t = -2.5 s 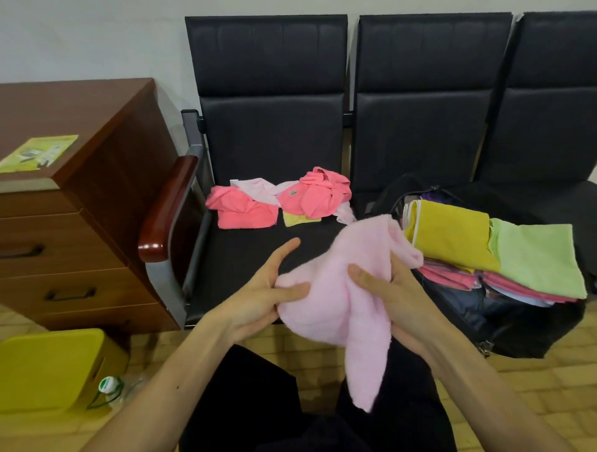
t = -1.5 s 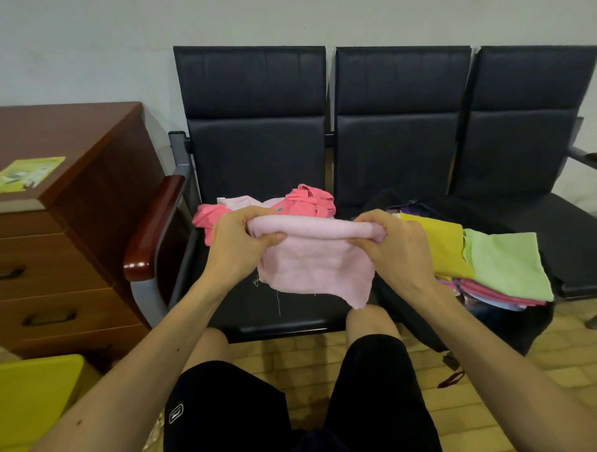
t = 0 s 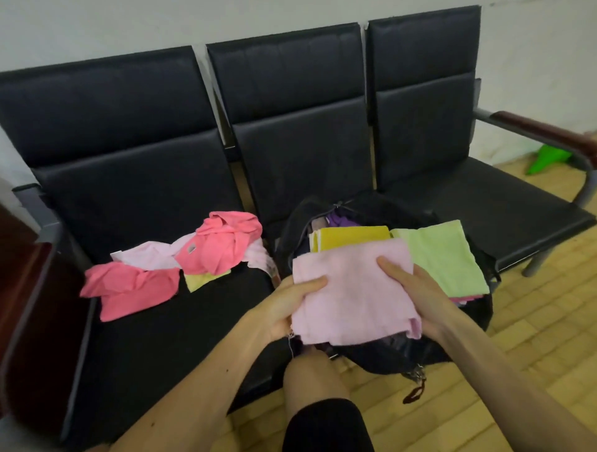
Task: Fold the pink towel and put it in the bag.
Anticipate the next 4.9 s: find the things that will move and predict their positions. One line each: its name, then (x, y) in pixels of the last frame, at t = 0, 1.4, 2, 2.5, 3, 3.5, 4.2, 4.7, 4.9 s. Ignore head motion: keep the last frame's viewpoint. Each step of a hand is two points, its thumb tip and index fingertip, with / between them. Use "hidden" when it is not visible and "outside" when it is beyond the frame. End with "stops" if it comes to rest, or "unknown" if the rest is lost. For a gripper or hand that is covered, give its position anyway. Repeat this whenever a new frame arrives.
light pink towel: (354, 293) (355, 262) stops
coral pink towel: (219, 242) (219, 242) (212, 239) (193, 234) (123, 217) (34, 283) (122, 435) (166, 440) (163, 442)
left hand: (329, 281)/(331, 278) (217, 266)/(217, 269) (207, 268)/(209, 266) (174, 206)/(177, 209) outside unknown
right hand: (379, 255)/(373, 259) (238, 265)/(237, 256) (220, 272)/(216, 258) (195, 216)/(189, 205) (108, 160)/(105, 156) (52, 47)/(3, 58) outside (219, 374)/(244, 358) (220, 363)/(247, 334)

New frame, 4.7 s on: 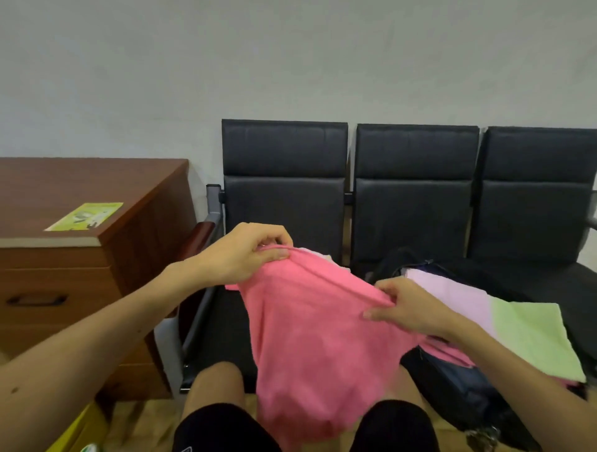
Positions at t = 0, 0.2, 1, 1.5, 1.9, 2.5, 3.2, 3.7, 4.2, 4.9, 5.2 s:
coral pink towel: (322, 340) (321, 338) (300, 356) (304, 367) (307, 365) (304, 370) (296, 352) (295, 319) (292, 332) (307, 340) (315, 333)
left hand: (288, 251)/(293, 253) (280, 269)/(284, 270) (243, 319)/(246, 328) (250, 330)/(251, 339) (296, 342)/(307, 345) (318, 361)/(317, 339) (286, 310)/(299, 314) (254, 281)/(252, 299) (284, 270)/(299, 283) (254, 281)/(271, 297) (269, 316)/(311, 334)
right hand: (360, 315)/(377, 313) (371, 303)/(388, 294) (350, 325)/(349, 331) (364, 343)/(356, 344) (322, 343)/(319, 350) (308, 346)/(301, 352) (308, 365)/(325, 327) (317, 287)/(321, 311) (301, 381)/(301, 362) (331, 315)/(310, 309) (345, 289)/(325, 282)

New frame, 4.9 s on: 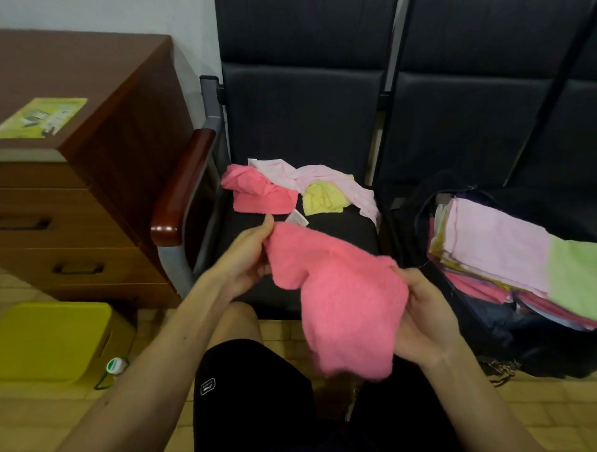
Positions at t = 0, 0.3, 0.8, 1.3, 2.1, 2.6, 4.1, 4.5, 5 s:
coral pink towel: (343, 294) (354, 286) (362, 301) (341, 315) (338, 287) (327, 290) (353, 314) (317, 323) (315, 330)
left hand: (273, 215)/(295, 235) (295, 260)/(343, 279) (340, 301)/(349, 310) (319, 267)/(330, 272) (308, 234)/(302, 221) (295, 245)/(285, 211) (324, 266)/(319, 270) (334, 249)/(333, 254) (289, 228)/(294, 233)
right hand: (378, 268)/(354, 262) (400, 235)/(374, 227) (431, 239)/(403, 231) (376, 296)/(364, 292) (377, 272)/(378, 225) (376, 265)/(377, 225) (395, 291)/(386, 286) (328, 370)/(328, 358) (362, 320)/(341, 316)

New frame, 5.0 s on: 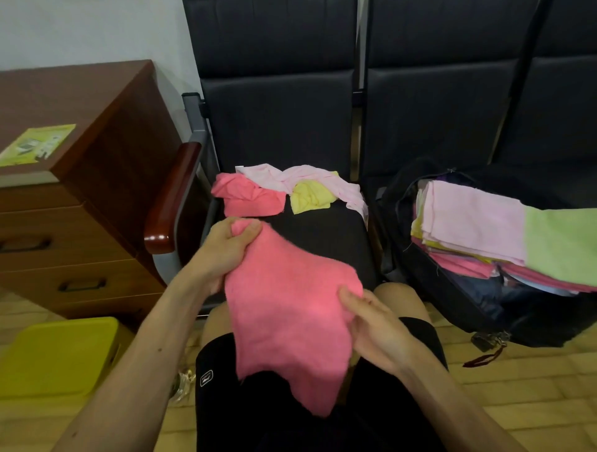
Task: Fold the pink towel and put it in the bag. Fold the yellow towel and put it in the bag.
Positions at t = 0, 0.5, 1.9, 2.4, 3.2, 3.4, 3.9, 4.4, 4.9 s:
coral pink towel: (291, 308) (334, 300) (332, 261) (390, 266) (585, 236) (570, 233) (571, 236) (556, 248) (556, 248)
left hand: (262, 218)/(268, 223) (296, 264)/(295, 254) (307, 242)/(304, 231) (337, 201)/(354, 214) (562, 221)/(548, 213) (548, 220)/(536, 208) (529, 212)/(524, 206) (336, 199)/(337, 200) (300, 205)/(300, 204)
right hand: (329, 291)/(313, 291) (360, 265)/(343, 253) (375, 242)/(374, 240) (416, 275)/(393, 246) outside (586, 228)/(591, 223) (580, 223)/outside (373, 207)/(373, 194) (319, 209)/(319, 199)

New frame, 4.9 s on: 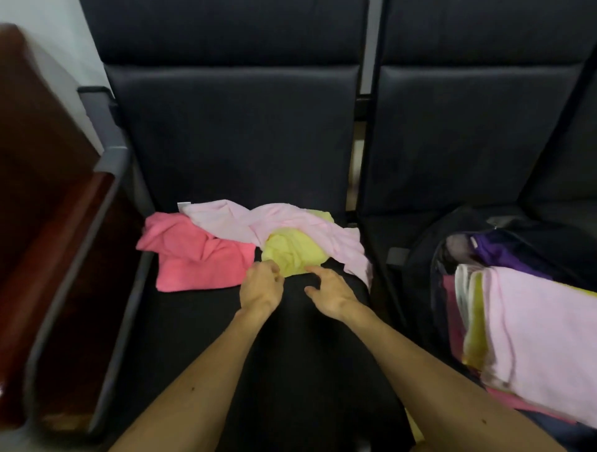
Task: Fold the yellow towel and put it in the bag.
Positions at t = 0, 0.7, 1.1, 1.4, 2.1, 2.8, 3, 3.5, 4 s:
pale yellow towel: (293, 252) (292, 295) (284, 319) outside hidden hidden hidden hidden hidden
left hand: (277, 275)/(277, 269) (275, 337)/(268, 349) (252, 272)/(257, 305) unknown
right hand: (307, 286)/(305, 264) (314, 345)/(304, 328) (284, 384)/(305, 310) unknown

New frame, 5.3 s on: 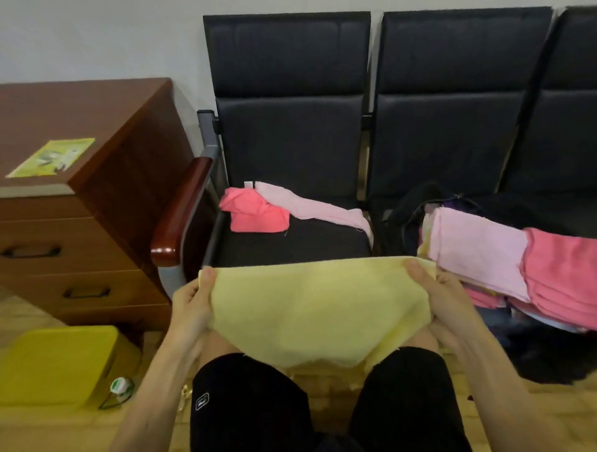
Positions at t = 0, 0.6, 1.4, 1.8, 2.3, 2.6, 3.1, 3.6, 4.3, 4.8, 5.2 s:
pale yellow towel: (317, 309) (316, 300) (313, 312) (309, 312) (314, 288) (318, 276) (333, 287) (306, 288) (341, 309) (354, 298) (321, 317)
left hand: (213, 265)/(233, 278) (246, 256)/(268, 270) (327, 271)/(332, 265) (310, 268)/(321, 271) (311, 242)/(318, 256) (273, 217)/(285, 234) (304, 217)/(314, 230) (248, 199)/(264, 207) (309, 266)/(329, 278) (327, 310)/(339, 317) (307, 262)/(322, 265)
right hand: (407, 265)/(395, 269) (379, 261)/(364, 270) (331, 268)/(311, 275) (335, 274)/(323, 269) (329, 279)/(322, 275) (361, 238)/(341, 249) (350, 273)/(349, 274) (334, 324)/(336, 328) (380, 243)/(350, 242) (396, 227)/(377, 225) (339, 302)/(320, 294)

